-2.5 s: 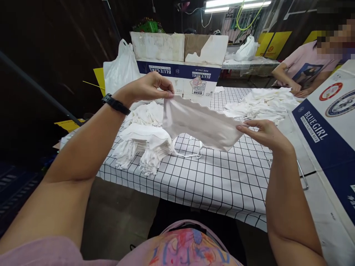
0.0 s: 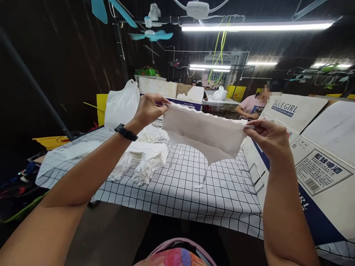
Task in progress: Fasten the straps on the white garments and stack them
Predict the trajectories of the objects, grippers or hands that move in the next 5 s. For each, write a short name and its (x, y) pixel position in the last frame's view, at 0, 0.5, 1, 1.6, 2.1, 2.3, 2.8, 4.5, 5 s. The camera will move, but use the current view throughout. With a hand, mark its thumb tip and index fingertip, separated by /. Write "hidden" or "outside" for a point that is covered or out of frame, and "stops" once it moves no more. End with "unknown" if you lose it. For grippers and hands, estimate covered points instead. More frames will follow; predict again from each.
white strappy camisole bra: (204, 133) (200, 145) (206, 149) (201, 152) (199, 176) (199, 169) (198, 174) (199, 188) (195, 171)
left hand: (166, 108)/(171, 106) (162, 124)/(169, 122) (170, 128)/(175, 126) (168, 133)/(172, 129) (165, 148)/(166, 143) (168, 156)/(170, 151) (168, 159)/(169, 155) (168, 162)/(166, 161) (175, 160)/(176, 157)
right hand: (244, 131)/(246, 126) (236, 143)/(235, 139) (241, 142)/(240, 135) (240, 151)/(234, 143) (244, 165)/(246, 160) (229, 166)/(230, 161) (234, 175)/(230, 168) (242, 184)/(238, 185) (216, 166)/(213, 164)

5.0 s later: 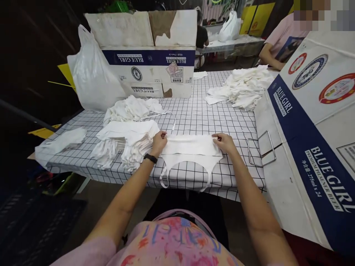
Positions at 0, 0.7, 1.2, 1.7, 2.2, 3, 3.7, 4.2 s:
left hand: (166, 139)/(167, 135) (168, 138)/(168, 134) (166, 140)/(169, 136) (170, 182)/(171, 179) (165, 195)/(163, 188) (165, 141)/(168, 136) (198, 156)/(201, 144) (216, 154)/(221, 145)
right hand: (215, 140)/(211, 138) (219, 137)/(217, 131) (216, 151)/(218, 143) (185, 164)/(185, 155) (185, 164)/(185, 154) (207, 150)/(210, 144) (212, 158)/(217, 149) (214, 167)/(215, 159)

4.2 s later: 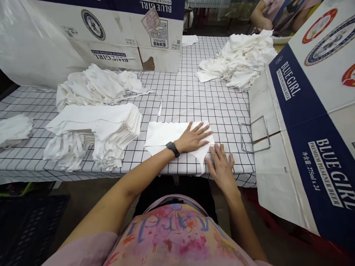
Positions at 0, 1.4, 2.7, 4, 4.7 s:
left hand: (210, 143)/(215, 132) (213, 154)/(214, 137) (200, 161)/(200, 162) (193, 141)/(193, 145) (194, 142)/(192, 145)
right hand: (208, 158)/(208, 148) (218, 232)/(211, 219) (195, 165)/(195, 164) (196, 141)/(197, 144) (197, 141)/(197, 144)

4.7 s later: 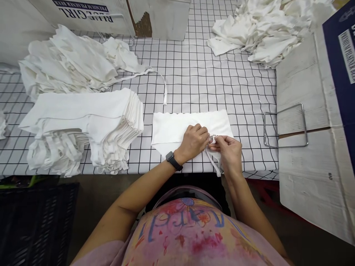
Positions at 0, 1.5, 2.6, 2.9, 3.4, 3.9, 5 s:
white strappy camisole bra: (192, 130) (194, 132) (195, 135) (196, 138) (195, 137) (195, 146) (190, 161)
left hand: (209, 136)/(206, 139) (208, 137)/(205, 140) (224, 167)/(224, 143) (201, 163)/(203, 148) (182, 157)/(182, 138) (182, 155)/(183, 137) (172, 180)/(181, 168)
right hand: (214, 136)/(214, 139) (220, 164)/(217, 168) (220, 185)/(217, 179) (193, 184)/(190, 177) (166, 185)/(164, 186) (179, 211)/(181, 217) (190, 209)/(182, 194)

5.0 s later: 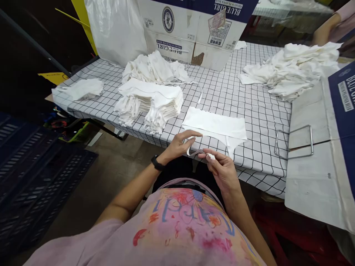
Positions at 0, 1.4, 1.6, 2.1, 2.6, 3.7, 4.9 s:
left hand: (197, 139)/(204, 136) (201, 126)/(202, 128) (202, 126)/(201, 128) (203, 124)/(201, 128) (203, 123)/(201, 127) (205, 126)/(201, 131) (204, 126)/(201, 131)
right hand: (207, 155)/(202, 150) (204, 128)/(203, 134) (204, 126)/(203, 131) stops

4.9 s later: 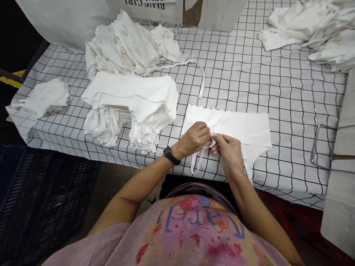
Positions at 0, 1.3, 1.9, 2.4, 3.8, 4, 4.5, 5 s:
left hand: (211, 136)/(208, 141) (210, 134)/(207, 141) (210, 134)/(207, 141) (210, 134)/(207, 141) (209, 133)/(206, 139) (206, 132)/(206, 137) (200, 150)/(205, 142) (203, 146)/(204, 132)
right hand: (212, 136)/(211, 141) (212, 135)/(211, 141) (212, 135)/(211, 141) (212, 135)/(211, 141) (208, 138)/(210, 144) (203, 155)/(205, 157) (200, 181)/(195, 178) (244, 142)/(250, 127)

